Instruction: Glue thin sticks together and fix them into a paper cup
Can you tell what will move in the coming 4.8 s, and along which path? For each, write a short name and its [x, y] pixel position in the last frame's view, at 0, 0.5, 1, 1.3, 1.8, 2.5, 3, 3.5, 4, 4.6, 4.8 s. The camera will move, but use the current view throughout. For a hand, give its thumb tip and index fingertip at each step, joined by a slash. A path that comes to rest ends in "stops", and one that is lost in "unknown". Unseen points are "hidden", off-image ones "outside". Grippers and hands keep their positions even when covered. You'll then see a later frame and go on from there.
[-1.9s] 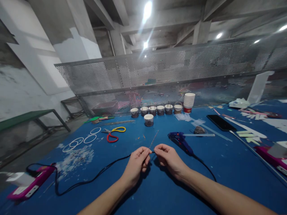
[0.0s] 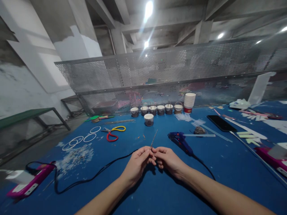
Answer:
thin stick with gray twine: [153, 140] [151, 139] [155, 143] [156, 147] [158, 145] [153, 137] [153, 139] [156, 141] stops
blue hot glue gun: [180, 140] [180, 140] [180, 140] [180, 140] [180, 140] [179, 138] [178, 142] [173, 150] [172, 151] [170, 154] [173, 151]
left hand: [153, 150]/[154, 154] [148, 148]/[152, 154] [151, 151]/[153, 158] [153, 154]/[156, 160] [152, 154]/[153, 159] [146, 148]/[147, 154] [146, 149]/[147, 155] [147, 152]/[149, 157] stops
right hand: [151, 152]/[153, 156] [157, 150]/[155, 150] [159, 141]/[158, 144] [161, 139]/[163, 145] [165, 136]/[166, 142] [185, 147]/[188, 150] [175, 148]/[176, 153] [170, 156]/[173, 161] [170, 157]/[172, 162] [170, 159]/[171, 164] [170, 157]/[171, 161]

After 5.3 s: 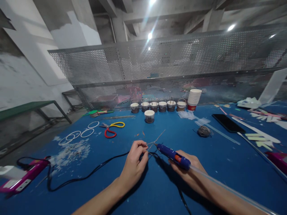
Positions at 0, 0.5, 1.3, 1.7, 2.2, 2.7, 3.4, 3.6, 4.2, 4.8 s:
thin stick with gray twine: [156, 140] [156, 140] [157, 140] [157, 140] [156, 138] [150, 133] [156, 136] [157, 137] [155, 137] [153, 137]
blue hot glue gun: [174, 156] [174, 157] [173, 160] [173, 163] [179, 154] [181, 138] [182, 143] stops
left hand: [147, 152]/[149, 158] [147, 152]/[149, 158] [147, 152]/[149, 158] [147, 152]/[150, 157] [146, 151]/[148, 156] [142, 145]/[143, 153] [146, 151]/[143, 159] [147, 152]/[145, 158] [143, 147]/[143, 155] [144, 147]/[141, 154]
right hand: [171, 160]/[172, 165] [171, 161]/[173, 167] [170, 164]/[171, 168] [170, 167]/[170, 171] [173, 158]/[178, 164] [176, 140]/[176, 142] [148, 148]/[147, 145] [147, 148]/[147, 148] [149, 150]/[151, 151] [148, 150]/[150, 152]

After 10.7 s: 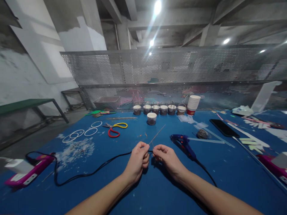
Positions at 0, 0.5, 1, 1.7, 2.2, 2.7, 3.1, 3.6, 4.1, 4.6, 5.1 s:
thin stick with gray twine: [157, 134] [157, 134] [158, 136] [156, 133] [159, 135] [164, 140] [165, 140] [157, 133] [157, 134] [159, 136] [161, 136]
blue hot glue gun: [183, 143] [183, 143] [183, 143] [183, 143] [183, 143] [183, 143] [183, 143] [183, 143] [183, 139] [180, 147] [180, 149]
left hand: [150, 144]/[146, 149] [149, 143]/[148, 150] [150, 145]/[148, 151] [151, 144]/[152, 149] [152, 146]/[153, 153] [156, 151]/[157, 159] [154, 151]/[156, 155] [151, 146]/[150, 153] [152, 146]/[152, 153] [153, 149]/[154, 155] [155, 150]/[155, 156]
right hand: [152, 149]/[154, 153] [152, 149]/[154, 154] [151, 150]/[153, 154] [151, 151]/[154, 156] [158, 144]/[158, 143] [162, 140]/[163, 146] [164, 138]/[165, 144] [174, 145]/[174, 148] [179, 144]/[180, 145] [173, 157]/[178, 163] [172, 157]/[175, 163]

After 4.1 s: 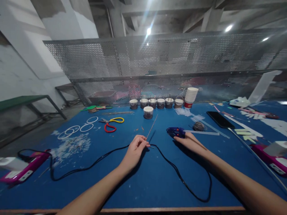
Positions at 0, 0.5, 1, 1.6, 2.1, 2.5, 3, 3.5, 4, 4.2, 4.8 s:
blue hot glue gun: [177, 133] [173, 142] [172, 144] [172, 145] [172, 146] [171, 148] [171, 149] [171, 150] [172, 148] [170, 151] [171, 149]
right hand: [174, 137]/[176, 138] [167, 150]/[173, 156] [166, 150]/[170, 156] [166, 150]/[170, 157] [167, 151]/[170, 158] [167, 153]/[170, 160] [167, 153]/[170, 160] [168, 153]/[171, 160] [168, 153]/[170, 159] [168, 154]/[170, 161] [168, 151]/[170, 158]

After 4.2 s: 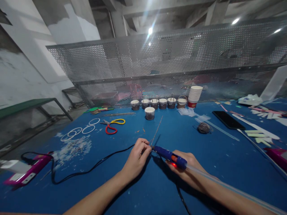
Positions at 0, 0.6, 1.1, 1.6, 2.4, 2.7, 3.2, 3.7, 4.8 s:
thin stick with gray twine: [157, 131] [158, 131] [155, 131] [148, 128] [155, 130] [155, 129] [155, 129] [155, 129] [156, 132]
blue hot glue gun: [171, 157] [173, 154] [175, 151] [178, 146] [181, 141] stops
left hand: [150, 148]/[151, 153] [151, 148]/[151, 154] [149, 146]/[150, 152] [146, 142]/[146, 149] [149, 149]/[151, 156] [148, 145]/[148, 150] [150, 147]/[151, 150] [149, 147]/[146, 149] [149, 146]/[144, 147]
right hand: [169, 159]/[172, 167] [170, 156]/[172, 163] [171, 153]/[176, 162] unknown

